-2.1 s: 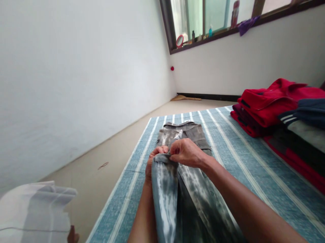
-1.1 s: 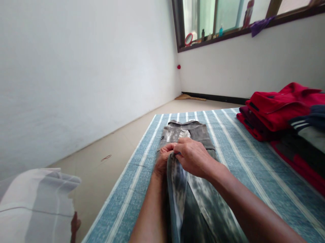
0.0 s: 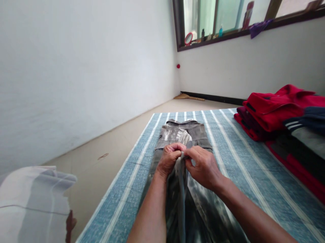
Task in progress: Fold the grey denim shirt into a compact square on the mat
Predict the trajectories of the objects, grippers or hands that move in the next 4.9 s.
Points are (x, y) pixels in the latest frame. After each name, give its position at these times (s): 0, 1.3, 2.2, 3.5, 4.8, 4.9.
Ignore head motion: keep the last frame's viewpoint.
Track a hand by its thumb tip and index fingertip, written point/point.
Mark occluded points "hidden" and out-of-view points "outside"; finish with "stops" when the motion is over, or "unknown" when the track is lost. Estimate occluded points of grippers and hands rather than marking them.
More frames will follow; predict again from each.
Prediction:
grey denim shirt: (184, 188) (190, 180) (188, 175) (183, 169) (180, 177) (181, 178)
left hand: (186, 154)/(184, 155) (189, 161)/(187, 160) (187, 156)/(183, 157) (160, 161)/(155, 158) (169, 161)/(163, 153) (174, 160)/(169, 151)
right hand: (189, 157)/(184, 159) (192, 163)/(190, 157) (191, 166)/(190, 165) (175, 176)/(169, 169) (173, 161)/(172, 169) (176, 161)/(174, 165)

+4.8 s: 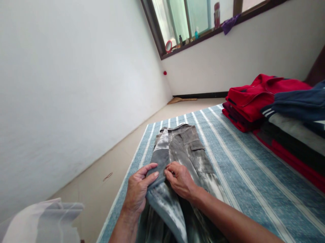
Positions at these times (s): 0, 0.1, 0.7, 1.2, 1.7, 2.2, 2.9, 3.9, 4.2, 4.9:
grey denim shirt: (175, 186) (175, 187) (181, 184) (183, 186) (183, 189) (186, 192) stops
left hand: (160, 174)/(156, 165) (165, 171)/(161, 162) (187, 163)/(192, 158) (198, 158)/(196, 163) (196, 164)/(199, 159) (196, 166)/(200, 163) (185, 166)/(185, 160) (193, 167)/(188, 157) (192, 165)/(188, 157) (189, 162)/(188, 155)
right hand: (167, 172)/(167, 179) (170, 171)/(168, 175) (181, 171)/(181, 164) (186, 168)/(183, 168) (193, 179)/(185, 182) (205, 189)/(203, 192) (200, 169)/(204, 173) (194, 176)/(194, 167) (194, 174)/(194, 166) (195, 169)/(188, 173)

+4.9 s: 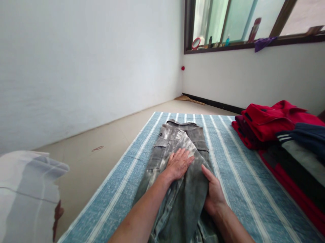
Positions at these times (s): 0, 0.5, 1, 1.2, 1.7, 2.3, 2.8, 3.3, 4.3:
grey denim shirt: (182, 184) (182, 184) (183, 187) (183, 187) (181, 194) stops
left hand: (192, 157)/(190, 152) (199, 163)/(193, 154) (202, 169)/(193, 155) (202, 170)/(193, 154) (193, 162)/(192, 154) (189, 180)/(184, 164) (187, 189)/(181, 169) unknown
right hand: (200, 165)/(191, 166) (202, 166)/(192, 168) (209, 174)/(208, 174) (211, 174)/(207, 169) (190, 186)/(195, 168) stops

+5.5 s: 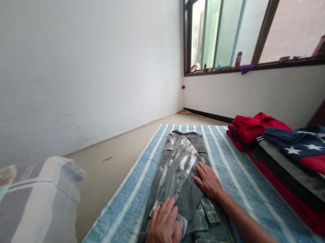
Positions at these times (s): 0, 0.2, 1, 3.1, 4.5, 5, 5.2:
left hand: (178, 222)/(178, 209) (178, 222)/(178, 209) (178, 222)/(179, 209) (179, 220)/(179, 208) outside/(190, 222) unknown

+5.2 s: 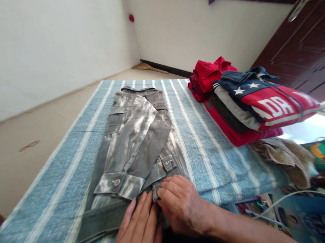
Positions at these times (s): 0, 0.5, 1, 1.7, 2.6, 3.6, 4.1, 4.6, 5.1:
right hand: (162, 202)/(158, 204) (160, 206)/(157, 212) (154, 217)/(151, 214) (155, 214)/(156, 221) (164, 221)/(153, 213) (164, 218)/(152, 208) (162, 216)/(150, 204) (155, 211)/(145, 203) (151, 206)/(143, 209)

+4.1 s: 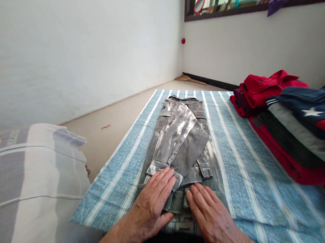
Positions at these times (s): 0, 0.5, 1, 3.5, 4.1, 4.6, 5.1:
grey denim shirt: (182, 147) (181, 146) (181, 145) (184, 148) (176, 132) (175, 123) (177, 126)
left hand: (168, 206)/(178, 180) (167, 204)/(178, 180) (165, 199)/(178, 179) (178, 201)/(180, 186) (189, 150)/(191, 154) unknown
right hand: (198, 211)/(186, 195) (194, 202)/(184, 192) (191, 196)/(183, 195) (187, 192)/(186, 194) (190, 155)/(191, 159) (182, 116)/(182, 119) (183, 121)/(182, 123)

